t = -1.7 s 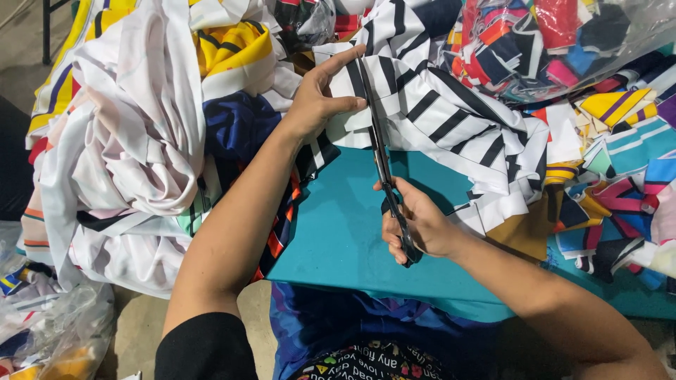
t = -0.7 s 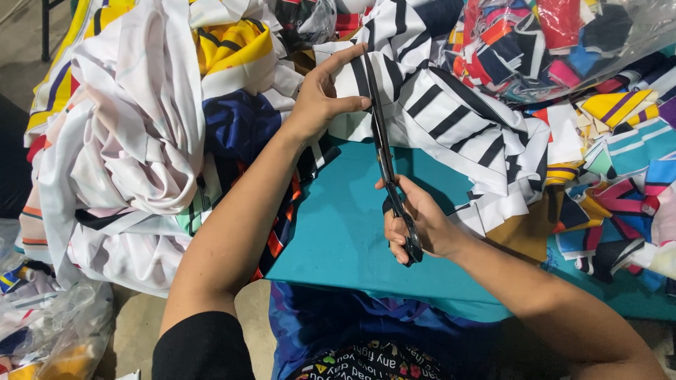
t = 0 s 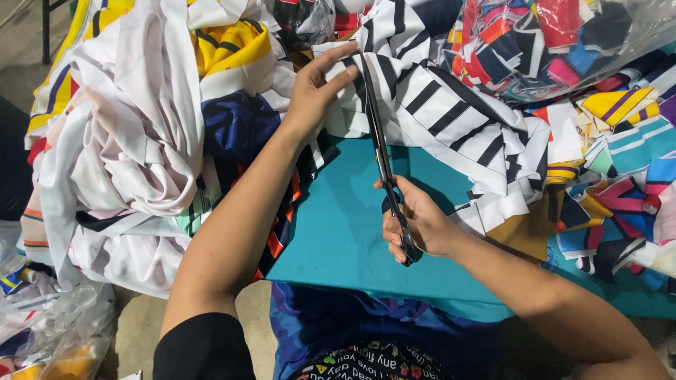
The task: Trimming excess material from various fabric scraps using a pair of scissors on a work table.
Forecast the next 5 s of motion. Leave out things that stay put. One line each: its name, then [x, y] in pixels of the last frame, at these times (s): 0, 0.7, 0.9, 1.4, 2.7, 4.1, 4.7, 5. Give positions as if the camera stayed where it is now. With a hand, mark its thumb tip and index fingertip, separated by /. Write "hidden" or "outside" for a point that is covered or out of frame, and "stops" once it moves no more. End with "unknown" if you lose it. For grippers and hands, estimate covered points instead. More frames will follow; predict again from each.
left hand: [353, 73]/[355, 45] [348, 87]/[345, 45] [344, 73]/[343, 46] [342, 75]/[338, 37] [347, 83]/[341, 36] [358, 89]/[354, 47] [370, 103]/[358, 39] [369, 105]/[358, 35]
right hand: [379, 224]/[373, 192] [378, 230]/[371, 195] [380, 227]/[372, 194] [401, 223]/[372, 195] [414, 215]/[374, 194] [411, 217]/[376, 190] [403, 216]/[377, 189] [400, 216]/[377, 188]

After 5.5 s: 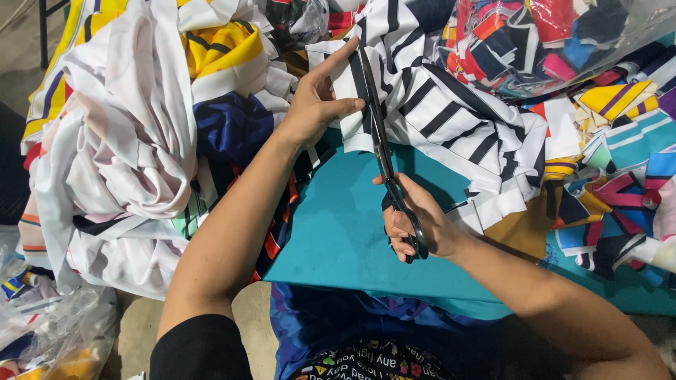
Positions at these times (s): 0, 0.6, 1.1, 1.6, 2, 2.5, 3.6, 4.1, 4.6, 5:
left hand: [363, 105]/[356, 41] [364, 107]/[357, 39] [365, 106]/[358, 39] [354, 87]/[347, 42] [359, 102]/[351, 39] [353, 92]/[348, 43] [361, 102]/[352, 43] [359, 103]/[351, 42] [354, 90]/[351, 44] [354, 92]/[349, 45]
right hand: [394, 218]/[373, 189] [389, 220]/[374, 188] [381, 219]/[372, 186] [378, 221]/[370, 188] [389, 223]/[372, 190] [393, 225]/[366, 187] [403, 220]/[375, 192] [389, 223]/[374, 192] stops

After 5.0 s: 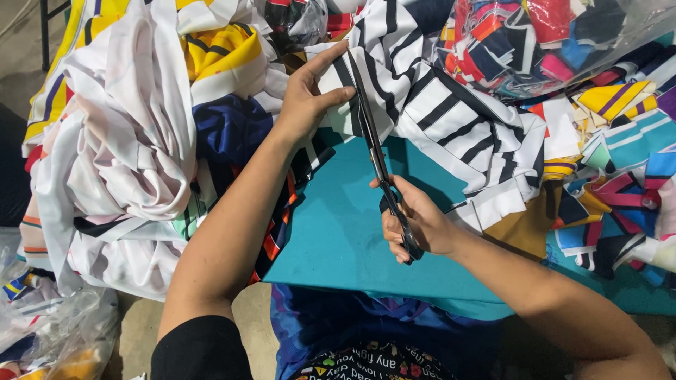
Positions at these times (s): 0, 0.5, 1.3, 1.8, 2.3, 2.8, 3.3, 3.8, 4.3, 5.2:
left hand: [351, 92]/[347, 46] [357, 102]/[350, 42] [354, 100]/[346, 41] [353, 102]/[348, 42] [349, 85]/[345, 43] [336, 66]/[339, 51] [346, 84]/[337, 40] [348, 88]/[334, 33] [352, 102]/[341, 33] [354, 104]/[340, 34]
right hand: [382, 223]/[370, 191] [384, 222]/[368, 187] [383, 196]/[367, 190] [384, 224]/[369, 190] [379, 224]/[369, 188] [381, 224]/[367, 190] [381, 223]/[368, 191] [381, 213]/[367, 193] [384, 226]/[368, 192] [389, 224]/[371, 190]

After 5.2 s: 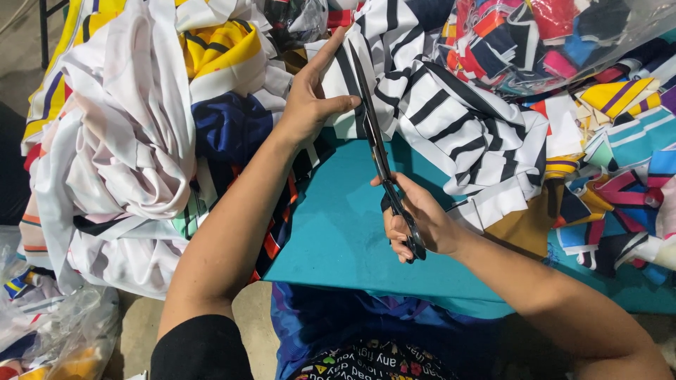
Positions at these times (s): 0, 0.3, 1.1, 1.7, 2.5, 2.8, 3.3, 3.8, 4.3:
left hand: [355, 102]/[341, 30] [352, 101]/[341, 33] [354, 96]/[349, 45] stops

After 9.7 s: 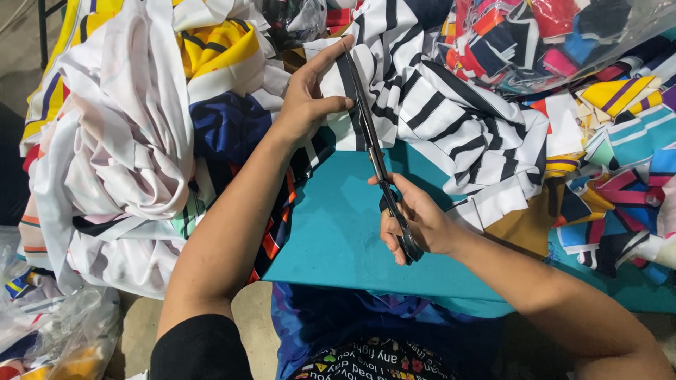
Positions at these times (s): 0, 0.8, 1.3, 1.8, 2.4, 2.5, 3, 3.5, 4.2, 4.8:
left hand: [349, 103]/[350, 40] [351, 103]/[348, 37] [352, 103]/[348, 37] [348, 81]/[347, 41] [348, 80]/[344, 44] [348, 81]/[344, 43] [344, 76]/[342, 46] [346, 86]/[338, 34] [344, 86]/[337, 37] [350, 99]/[345, 38]

